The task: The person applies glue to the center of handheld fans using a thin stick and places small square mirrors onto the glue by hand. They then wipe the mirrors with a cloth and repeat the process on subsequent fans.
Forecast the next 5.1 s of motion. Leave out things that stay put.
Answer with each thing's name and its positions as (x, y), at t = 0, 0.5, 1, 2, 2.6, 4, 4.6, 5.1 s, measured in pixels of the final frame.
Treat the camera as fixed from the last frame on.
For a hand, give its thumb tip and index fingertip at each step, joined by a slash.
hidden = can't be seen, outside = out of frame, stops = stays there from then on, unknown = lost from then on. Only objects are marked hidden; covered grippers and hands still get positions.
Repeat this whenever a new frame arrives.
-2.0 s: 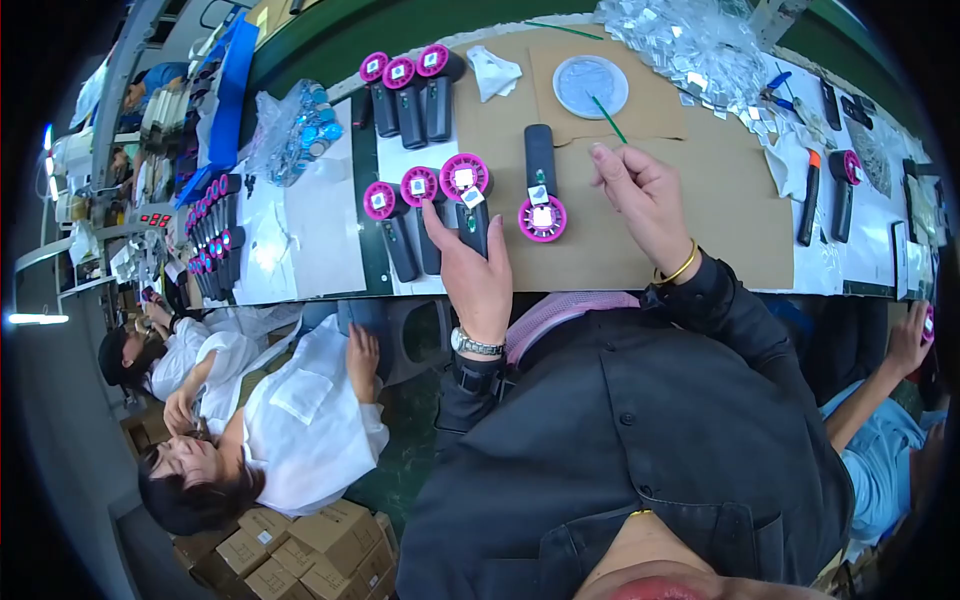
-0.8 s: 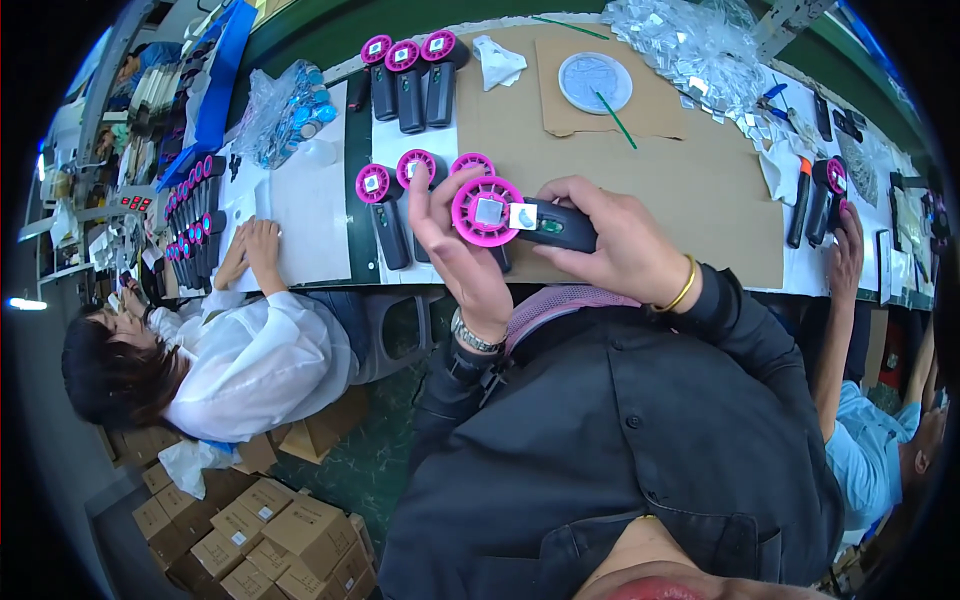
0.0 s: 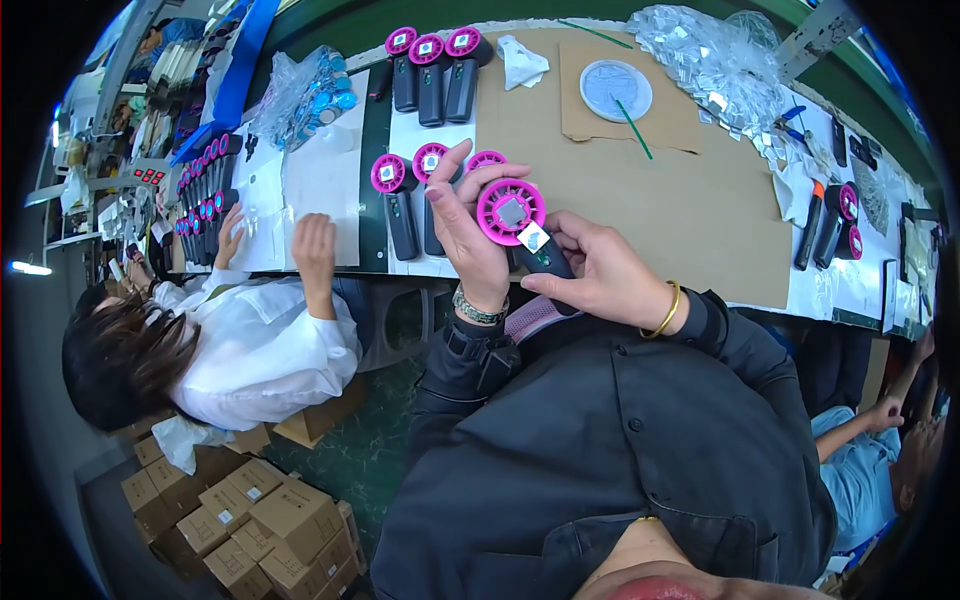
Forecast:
black handheld fan with pink head: (530, 237) (554, 215) (542, 224) (541, 235) (553, 232) (573, 212) (580, 215) (566, 208)
left hand: (422, 195)/(467, 147) (458, 191)/(475, 149) (517, 204)/(483, 154) (530, 213)/(492, 153) (509, 201)/(484, 153) (580, 239)/(524, 160) (585, 234)/(538, 161) (583, 229)/(519, 163)
right hand: (527, 287)/(527, 231) (537, 261)/(552, 220) (537, 269)/(549, 219) (544, 279)/(551, 224) (537, 279)/(543, 240) (807, 210)/(825, 203) (819, 207)/(821, 205) (764, 193)/(771, 179)

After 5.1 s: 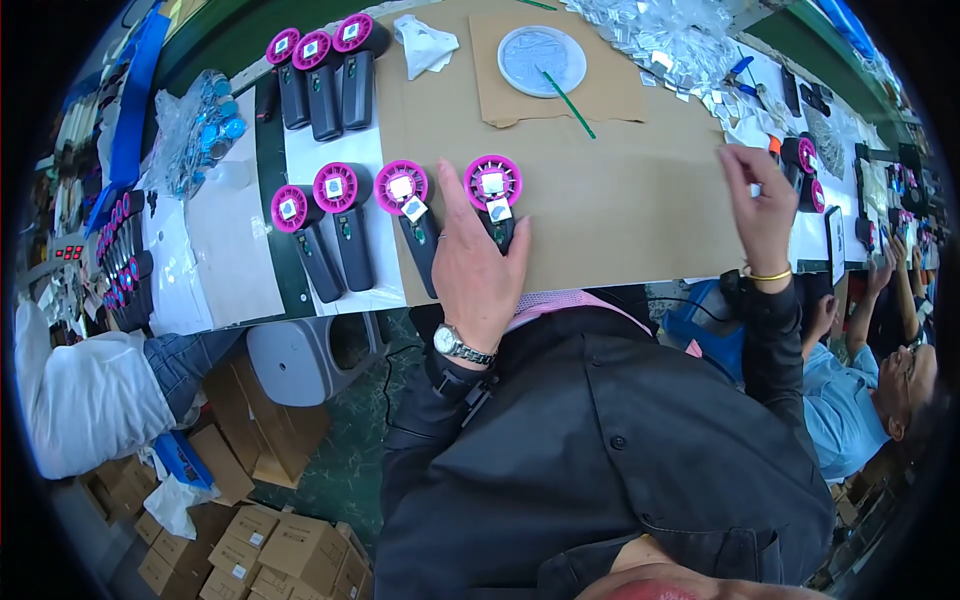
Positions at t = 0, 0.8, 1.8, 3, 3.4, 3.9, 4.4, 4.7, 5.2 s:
black handheld fan with pink head: (498, 208) (503, 217) (505, 226) (506, 224) (524, 273) stops
black handheld fan with pink head: (414, 217) (414, 217) (414, 217) (414, 217) (401, 241) (395, 241) (401, 240) (402, 237) (431, 213)
left hand: (520, 228)/(435, 167) (514, 238)/(432, 169) (485, 213)/(456, 123) (480, 217)/(451, 133) (403, 229)/(371, 156) (411, 212)/(359, 147) (412, 208)/(355, 143) (411, 209)/(356, 143) (432, 194)/(384, 130)
right hand: (721, 158)/(728, 143) (581, 144)/(588, 118) (510, 190)/(499, 165) (513, 213)/(498, 187) (445, 214)/(424, 192) (416, 191)/(400, 174) (419, 187)/(412, 169) (423, 212)/(413, 189) (559, 115)/(564, 81)

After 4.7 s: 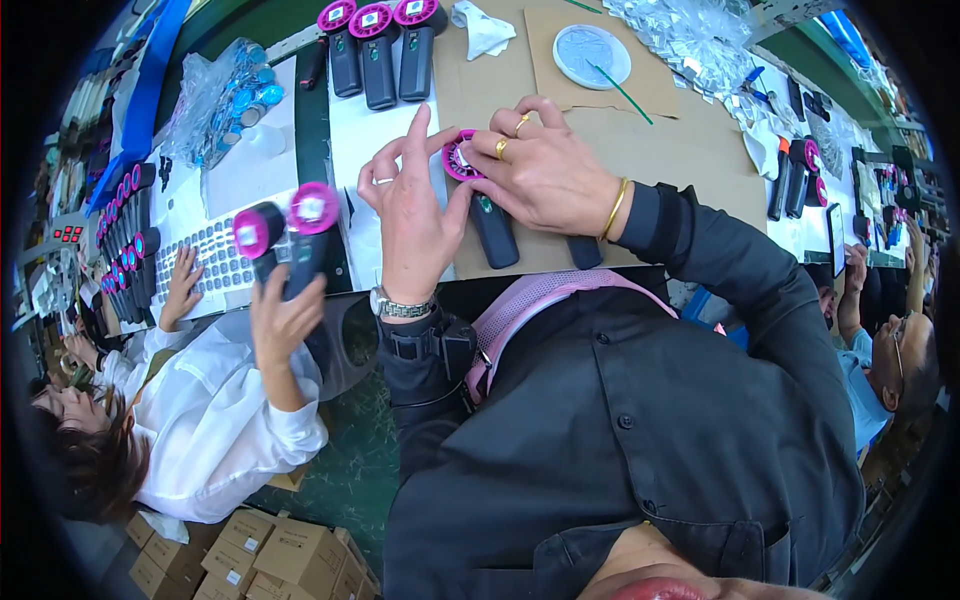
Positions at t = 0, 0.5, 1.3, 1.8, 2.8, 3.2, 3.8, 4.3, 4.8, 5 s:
black handheld fan with pink head: (582, 247) (582, 247) (568, 197) (568, 199) (570, 186) stops
black handheld fan with pink head: (482, 195) (504, 177) (526, 147) stops
thin green glue stick: (624, 94) (624, 94) (622, 84) (603, 87) (619, 81) (628, 76) (650, 75) (635, 161) (626, 146) (626, 145)
left hand: (466, 183)/(426, 107) (488, 169)/(451, 100) (555, 190)/(533, 136) (561, 194)/(539, 127) (560, 185)/(539, 119) unknown
right hand: (482, 185)/(472, 162) (610, 106)/(617, 75) (638, 86)/(642, 85) (625, 86)/(625, 90) (643, 85)/(643, 91) (652, 79)/(647, 87) (692, 96)/(678, 101) (659, 177)/(662, 166) (665, 169)/(663, 160) (666, 168)/(664, 159)

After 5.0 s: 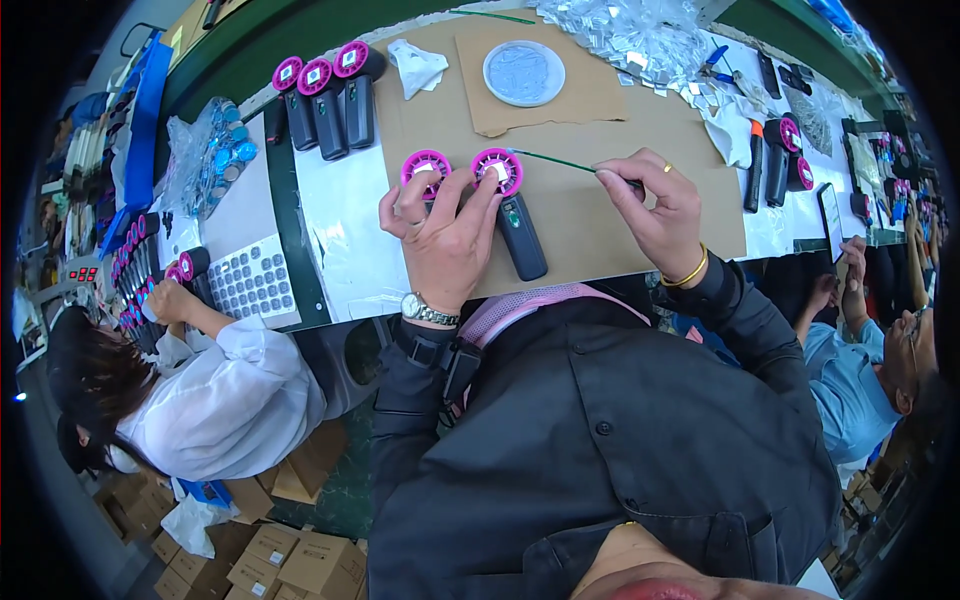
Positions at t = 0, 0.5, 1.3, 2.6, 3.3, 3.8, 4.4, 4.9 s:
black handheld fan with pink head: (510, 210) (510, 209) (546, 228) (536, 213) (535, 215) (534, 208) stops
thin green glue stick: (557, 160) (555, 76) (563, 91) (563, 91) (557, 79) (573, 80) (570, 188) (563, 193)
left hand: (492, 204)/(490, 176) (517, 208)/(460, 137) (566, 264)/(499, 164) (532, 210)/(495, 140) (535, 210)/(508, 142) (532, 203)/(493, 133) stops
right hand: (605, 177)/(602, 168) (584, 89)/(582, 77) (542, 250)/(533, 155) (575, 116)/(593, 86) (584, 90)/(585, 92) (611, 99)/(602, 101) (618, 211)/(607, 198) (614, 230)/(599, 217)

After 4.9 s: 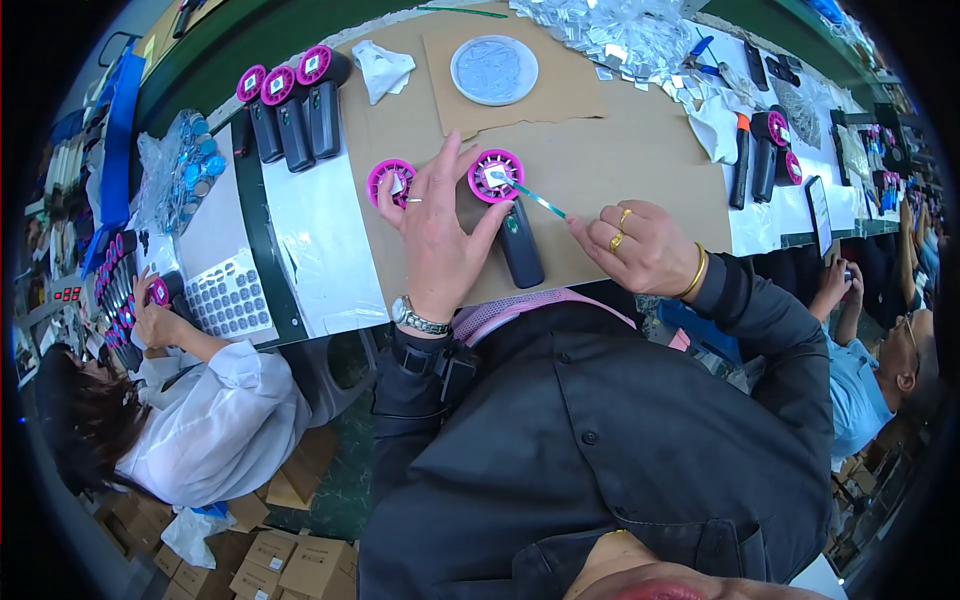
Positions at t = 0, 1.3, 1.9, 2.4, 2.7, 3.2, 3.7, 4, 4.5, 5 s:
black handheld fan with pink head: (399, 201) (399, 201) (412, 221) (422, 217) (422, 216) stops
thin green glue stick: (537, 199) (556, 133) (522, 52) (508, 64) (509, 59) (543, 55) (450, 190) (445, 188) (449, 193) (446, 197)
left hand: (506, 204)/(456, 132) (505, 207)/(459, 137) (422, 213)/(364, 171) (420, 203)/(368, 160) stops
right hand: (593, 235)/(576, 223) (603, 144)/(595, 149) (549, 57)/(554, 56) (539, 64)/(540, 66) (550, 64)/(545, 72) (596, 69)/(583, 76) (517, 204)/(488, 186) (519, 209)/(478, 194) (523, 224)/(480, 209) (521, 229)/(485, 212)

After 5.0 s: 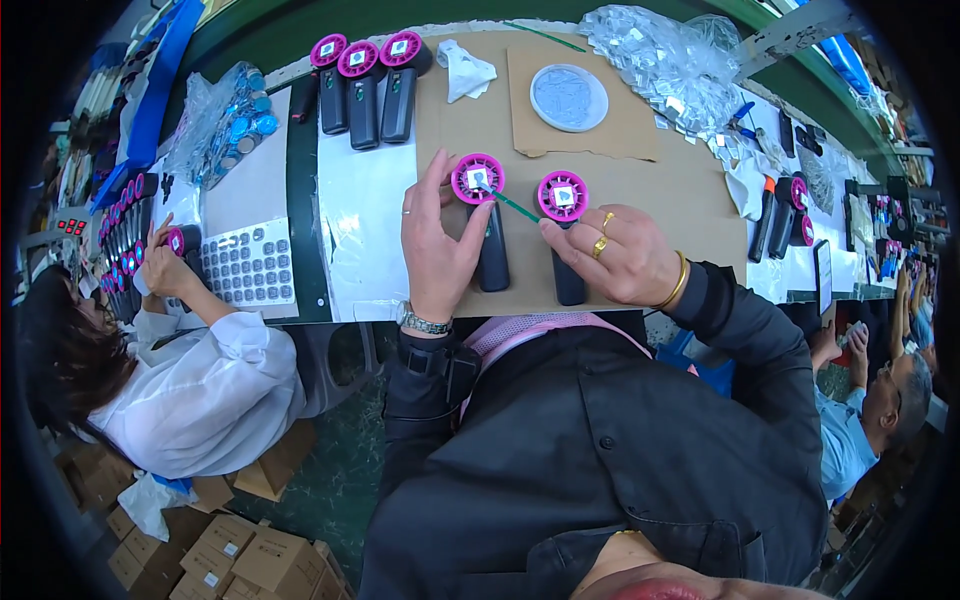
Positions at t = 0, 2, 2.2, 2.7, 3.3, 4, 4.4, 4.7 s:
black handheld fan with pink head: (485, 216) (523, 271) (533, 277) (547, 302) (545, 324) stops
thin green glue stick: (516, 206) (609, 122) stops
left hand: (487, 206)/(445, 151) (534, 264)/(461, 192) (541, 269)/(465, 190) (548, 297)/(497, 210) (524, 297)/(494, 218) (522, 298)/(505, 226) stops
right hand: (577, 248)/(553, 226) (537, 259)/(549, 182) (542, 264)/(551, 188) (557, 289)/(566, 217) (551, 311)/(564, 242) (550, 311)/(580, 266) (542, 309)/(578, 268) (543, 315)/(580, 272)

